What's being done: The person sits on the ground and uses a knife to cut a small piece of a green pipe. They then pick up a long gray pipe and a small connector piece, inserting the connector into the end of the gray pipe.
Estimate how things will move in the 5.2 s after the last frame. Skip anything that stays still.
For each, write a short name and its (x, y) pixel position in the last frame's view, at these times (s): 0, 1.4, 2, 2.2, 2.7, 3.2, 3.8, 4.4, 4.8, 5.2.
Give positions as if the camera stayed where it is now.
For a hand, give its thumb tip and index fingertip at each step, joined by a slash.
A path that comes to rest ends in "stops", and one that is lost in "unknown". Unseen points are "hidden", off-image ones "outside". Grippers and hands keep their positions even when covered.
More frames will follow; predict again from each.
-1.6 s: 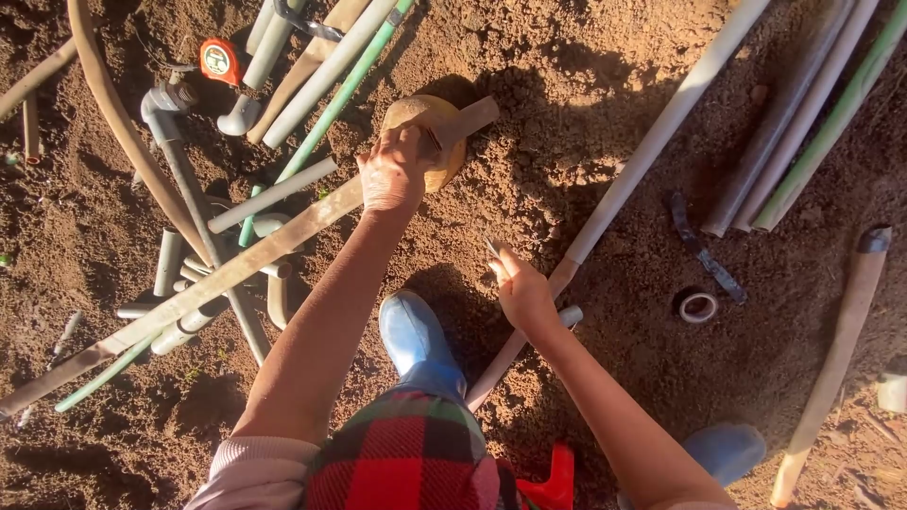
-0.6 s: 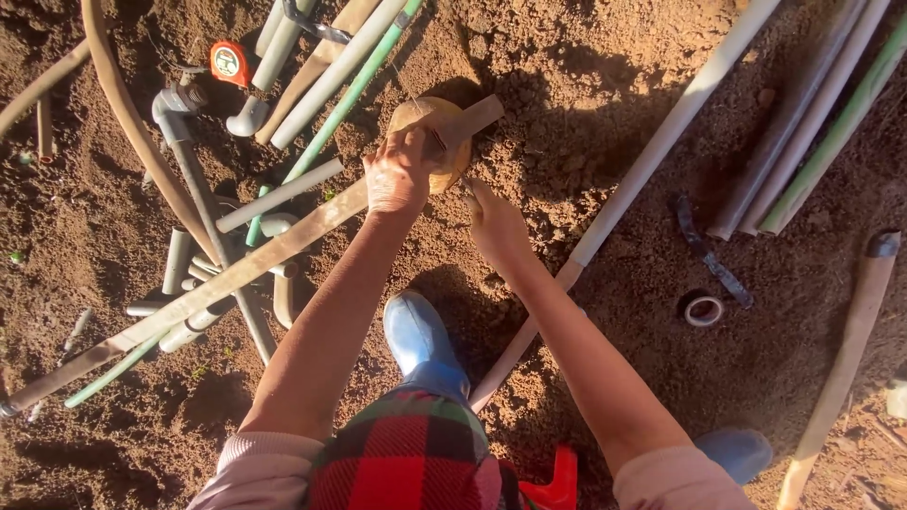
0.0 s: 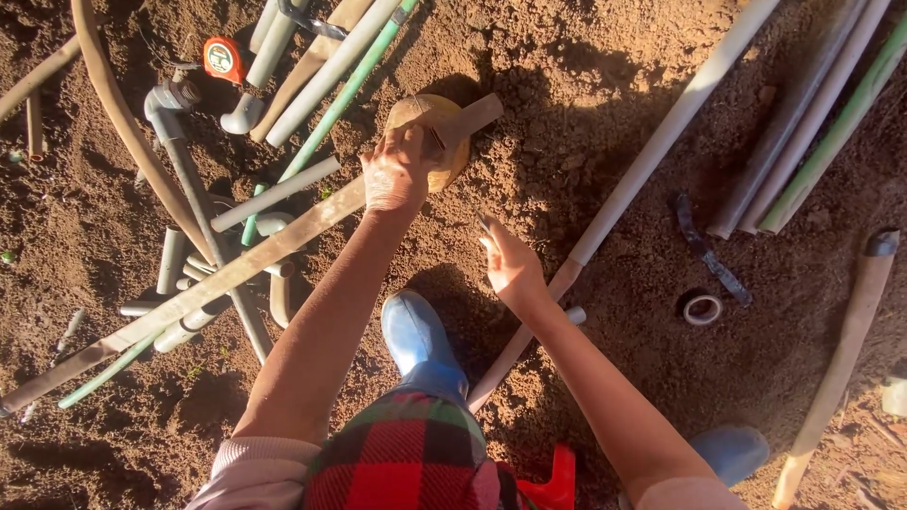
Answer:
long flat tan hose: (252, 262) (251, 263) (249, 261) (250, 261) (296, 234) (299, 224) (309, 416) (217, 297) (196, 263) (173, 295)
saw-blade knife with dark handle: (479, 220) (490, 239) (474, 210) (487, 232) (481, 219) (499, 247) (588, 300) (578, 282) (563, 262) (536, 286)
left hand: (434, 161)/(419, 133) (436, 166)/(418, 133) (437, 163)/(418, 130) (439, 163)/(422, 130) (428, 162)/(412, 125) (422, 139)/(401, 144) (453, 140)/(433, 103) (497, 107)/(464, 85) (457, 111)/(435, 105) (399, 114)/(404, 112)
right hand: (488, 248)/(481, 225) (516, 272)/(501, 241) (494, 239)/(484, 216) (503, 255)/(495, 230) (500, 256)/(490, 227) (530, 297)/(524, 263) (637, 425)/(599, 327) (626, 382)/(617, 328) (615, 366)/(605, 313) (590, 404)/(583, 336)

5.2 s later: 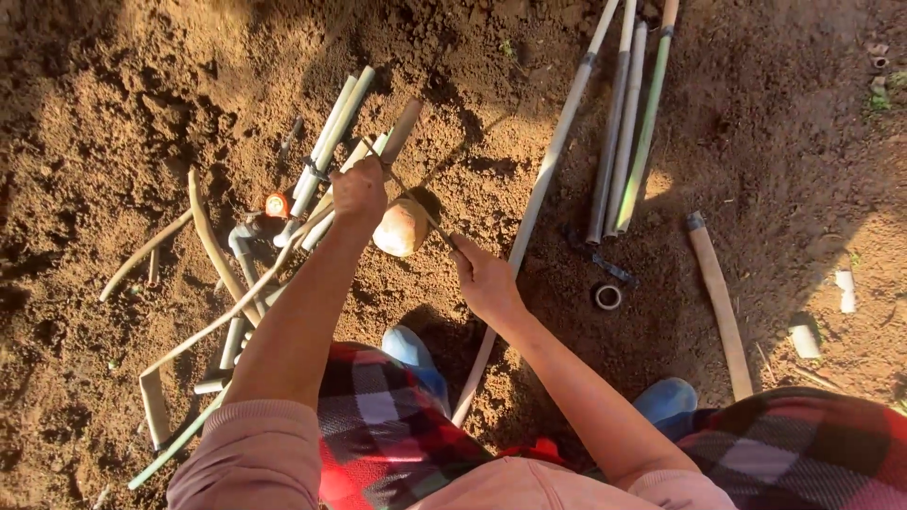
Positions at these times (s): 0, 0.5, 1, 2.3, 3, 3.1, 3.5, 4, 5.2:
long flat tan hose: (261, 283) (266, 298) (292, 294) (283, 290) (284, 296) (288, 296) (280, 300) (295, 292) (226, 354)
saw-blade knife with dark handle: (419, 207) (424, 201) (436, 202) (441, 224) (441, 220) (442, 214) (432, 219) (450, 216) (449, 227)
left hand: (371, 181)/(374, 182) (392, 195)/(395, 198) (413, 202)/(412, 203) (406, 214)/(404, 215) (403, 204)/(400, 209) (415, 212)/(412, 215) (398, 205)/(399, 210) (431, 218)/(420, 221) (407, 203)/(400, 198)
right hand: (460, 261)/(453, 236) (456, 250)/(453, 227) (466, 248)/(462, 227) (458, 254)/(452, 235) (463, 257)/(460, 238) (457, 243)/(454, 227) (452, 260)/(450, 240) (466, 233)/(462, 217) (475, 261)/(468, 241)

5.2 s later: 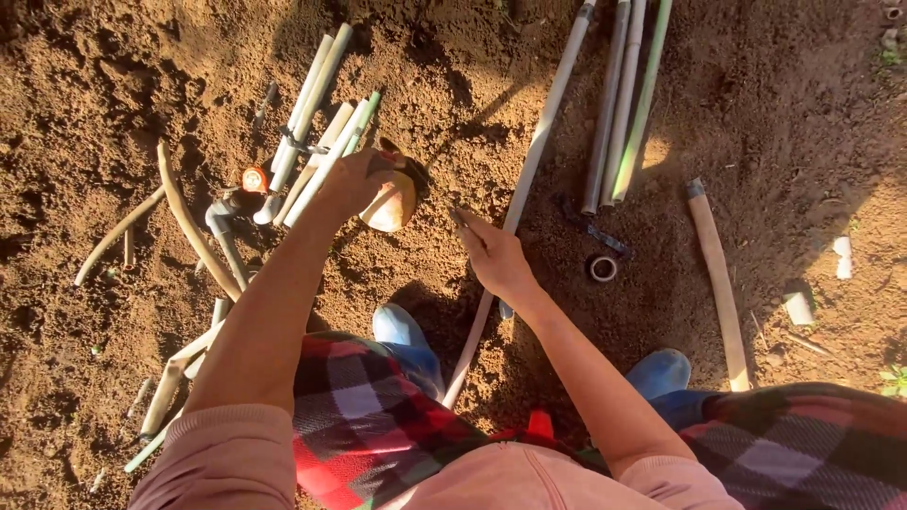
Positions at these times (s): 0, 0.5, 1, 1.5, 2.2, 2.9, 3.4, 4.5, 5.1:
long flat tan hose: (207, 340) (239, 295) (248, 286) (269, 281) (265, 276) (265, 278) (372, 252) (383, 260) (383, 260)
saw-blade knife with dark handle: (439, 198) (437, 203) (431, 215) (429, 219) (530, 161) (456, 165) (451, 172) (460, 182) (463, 188)
left hand: (393, 173)/(385, 167) (395, 181)/(380, 180) (376, 195)/(370, 194) (386, 205)/(376, 201) (412, 197)/(407, 176) (447, 199)/(446, 176) (466, 215)/(467, 196) (477, 207)/(463, 211) (476, 218)/(465, 219)
right hand: (468, 234)/(460, 213) (477, 237)/(468, 222) (466, 250)/(456, 233) (449, 246)/(447, 229) (524, 214)/(518, 212) (472, 222)/(457, 233) (478, 223)/(466, 191) (484, 223)/(485, 187) (477, 226)/(482, 197)

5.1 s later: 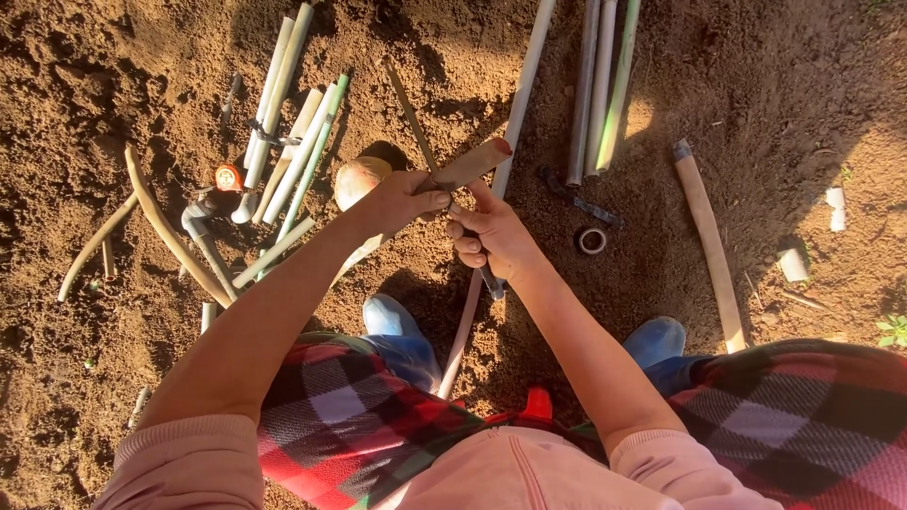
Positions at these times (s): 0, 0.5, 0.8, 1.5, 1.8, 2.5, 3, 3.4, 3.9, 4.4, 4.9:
long flat tan hose: (360, 252) (357, 250) (342, 241) (354, 266) (166, 373) (367, 242) (473, 143) (470, 149) (455, 150) (388, 226) (466, 133)
saw-blade knife with dark handle: (437, 170) (475, 191) (534, 211) (544, 230) stops
short tan hose piece: (475, 163) (504, 176) (552, 208) stops
left hand: (452, 201)/(441, 203) (439, 202)/(435, 192) (403, 197)/(389, 167) (437, 232)/(444, 171) (436, 193)/(422, 149) (429, 177)/(411, 168) (483, 141)/(465, 144) (468, 162)/(468, 158) (460, 176)/(439, 153) (438, 162)/(423, 162) (452, 162)/(440, 154)
right hand: (453, 209)/(456, 178) (479, 207)/(479, 202) (523, 238)/(550, 233) (429, 215)/(428, 189) (431, 170)/(426, 147) (425, 167)/(423, 131) (461, 163)/(466, 132) (460, 162)/(470, 139) (479, 129)/(488, 109) (441, 145)/(443, 140) (454, 145)/(462, 129)

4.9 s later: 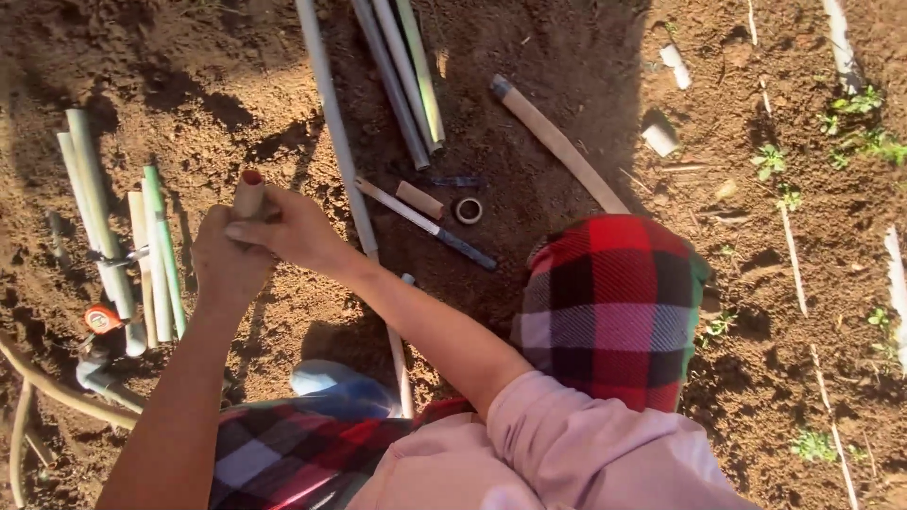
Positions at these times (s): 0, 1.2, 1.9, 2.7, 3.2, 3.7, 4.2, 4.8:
long flat tan hose: (249, 205) (186, 342) (257, 235) (150, 417) (257, 242) (244, 235) (245, 244) (217, 254)
green pipe with tan end: (417, 50) (342, 19) (380, 10) (351, 29) (351, 37) (393, 23) (360, 38) (514, 38)
left hand: (259, 235)/(246, 232) (248, 235)/(223, 220) (286, 257)/(266, 232) (295, 247)/(255, 247) (290, 250)/(257, 210) (270, 239)/(259, 222) (279, 250)/(263, 236) (254, 257)/(235, 243)
right hand: (230, 235)/(238, 208) (306, 163)/(302, 148) (246, 175)/(254, 159) (247, 204)/(245, 185) (257, 212)/(254, 189) (242, 210)/(242, 186) (250, 227)/(250, 205) (445, 146)/(466, 148)

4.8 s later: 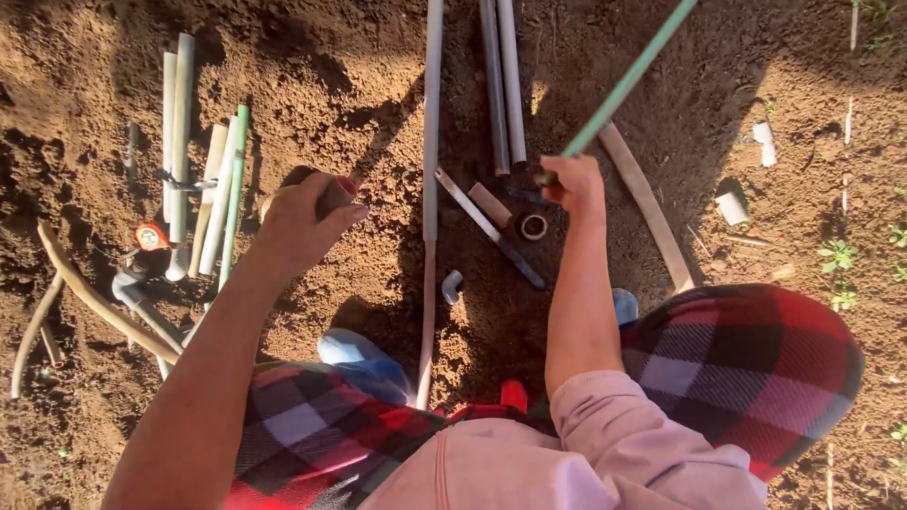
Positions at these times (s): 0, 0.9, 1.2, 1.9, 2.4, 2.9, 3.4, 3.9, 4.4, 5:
long flat tan hose: (335, 198) (273, 292) (278, 293) (277, 295) (277, 296) (281, 288) (280, 292) (266, 302) (129, 420) (93, 446)
saw-blade knife with dark handle: (490, 231) (490, 231) (490, 231) (499, 230) (478, 187) (510, 150) (504, 213) stops
green pipe with tan end: (633, 74) (705, 91) stops
light gray pipe: (510, 64) outside (512, 19) (512, 19) (512, 19) (512, 19) (507, 18) outside (322, 2) (413, 88)
long gray pipe with tan hose end: (432, 99) (432, 99) (432, 99) (432, 99) (503, 75) (478, 89) stops
left hand: (370, 210)/(348, 193) (367, 204)/(350, 187) (372, 208)/(357, 190) (375, 202)/(358, 189) (372, 206)/(355, 189) (376, 205)/(360, 185) (375, 207)/(362, 188) (363, 203)/(346, 185) (248, 160)/(208, 148) (168, 154)/(73, 120)
right hand: (541, 157)/(556, 163) (500, 144)/(510, 131) (477, 146)/(483, 134) (427, 176)/(440, 168) (486, 170)/(504, 165) (515, 138)/(526, 137) (493, 126)/(521, 118) (446, 129)/(458, 110) (469, 147)/(476, 120) (553, 75)/(545, 80)

